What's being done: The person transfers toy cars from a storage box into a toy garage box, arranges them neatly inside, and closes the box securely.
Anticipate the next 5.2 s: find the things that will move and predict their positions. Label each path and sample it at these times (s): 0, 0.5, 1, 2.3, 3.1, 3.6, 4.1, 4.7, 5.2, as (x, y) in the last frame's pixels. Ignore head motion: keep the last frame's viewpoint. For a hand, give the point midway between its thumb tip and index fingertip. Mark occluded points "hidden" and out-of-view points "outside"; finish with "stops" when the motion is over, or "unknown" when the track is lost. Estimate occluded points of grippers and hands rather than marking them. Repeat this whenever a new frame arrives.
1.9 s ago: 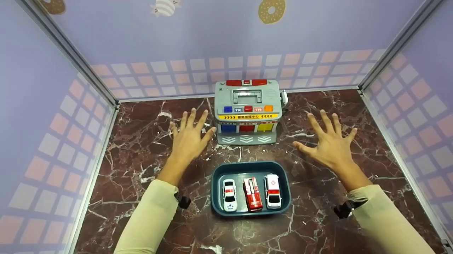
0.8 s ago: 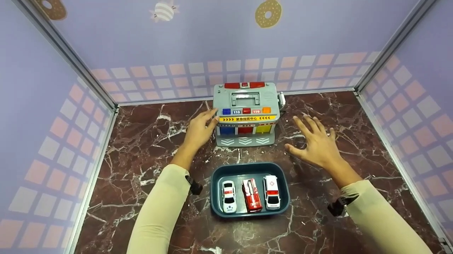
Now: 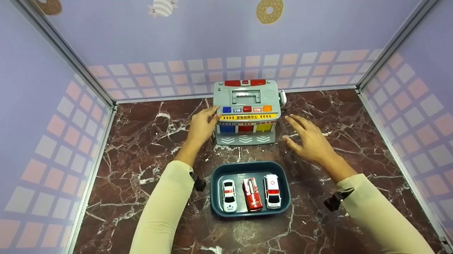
right hand: (281, 124) (275, 122) (271, 116) (271, 111) (274, 112) (273, 112) (273, 115) (272, 137) (270, 155)

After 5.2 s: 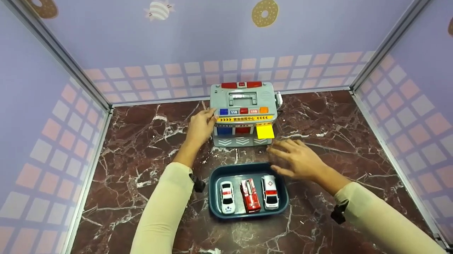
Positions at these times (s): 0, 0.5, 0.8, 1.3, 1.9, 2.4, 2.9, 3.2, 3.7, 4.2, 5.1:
white toy ambulance: (270, 193) (270, 193) (270, 193) (270, 193) (269, 193) (268, 192) (268, 187) (270, 184) (277, 175) (283, 166) (290, 158)
right hand: (267, 156) (262, 172) (262, 178) (263, 191) (261, 192) (260, 190) (258, 185) (260, 181) (267, 171) (273, 163) (280, 156)

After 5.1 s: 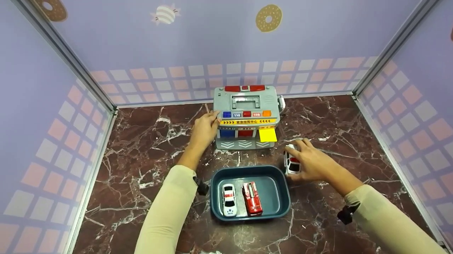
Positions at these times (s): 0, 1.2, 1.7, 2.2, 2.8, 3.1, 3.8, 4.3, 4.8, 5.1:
white toy ambulance: (292, 162) (283, 158) (278, 156) (272, 155) (269, 154) (267, 155) (265, 154) stops
right hand: (283, 159) (274, 155) (270, 153) (266, 153) (263, 151) (264, 150) (259, 151) stops

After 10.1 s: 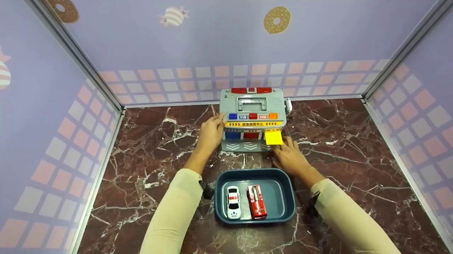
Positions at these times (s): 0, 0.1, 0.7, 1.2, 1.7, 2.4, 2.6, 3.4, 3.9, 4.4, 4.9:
right hand: (269, 148) (269, 148) (269, 147) (268, 147) (269, 149) (274, 149) (278, 147) (277, 133) (271, 132) stops

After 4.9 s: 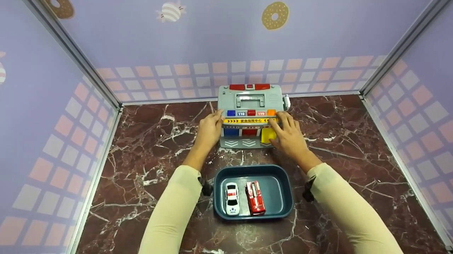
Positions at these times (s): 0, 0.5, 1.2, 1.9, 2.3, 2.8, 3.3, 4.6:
right hand: (267, 127) (268, 126) (268, 125) (267, 123) (268, 122) (267, 125) (265, 126) (246, 124)

